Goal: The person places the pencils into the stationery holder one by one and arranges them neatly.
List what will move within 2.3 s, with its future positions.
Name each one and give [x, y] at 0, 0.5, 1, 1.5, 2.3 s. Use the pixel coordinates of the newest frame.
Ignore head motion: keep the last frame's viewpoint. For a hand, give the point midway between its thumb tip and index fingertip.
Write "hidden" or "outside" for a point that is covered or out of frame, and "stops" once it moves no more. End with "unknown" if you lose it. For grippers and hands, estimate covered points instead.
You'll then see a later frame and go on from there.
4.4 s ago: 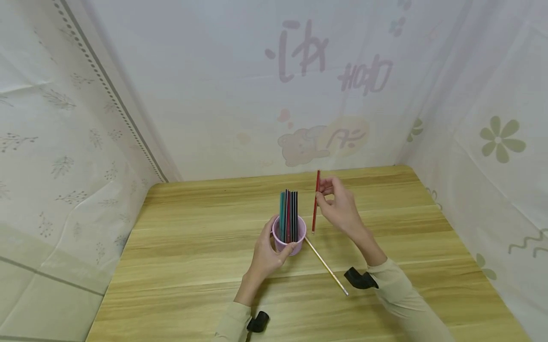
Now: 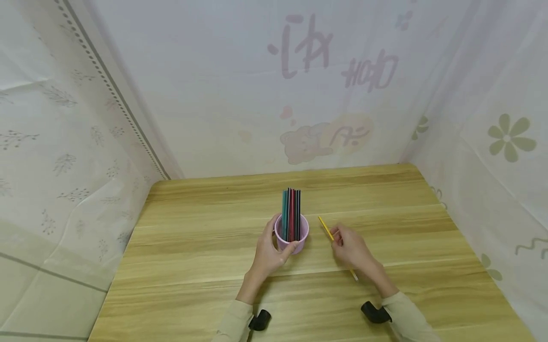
yellow pencil: [338, 248] [331, 231] [326, 217] [315, 200] [296, 203]
right hand: [329, 241] [327, 226] [322, 211] [310, 195] [291, 198]

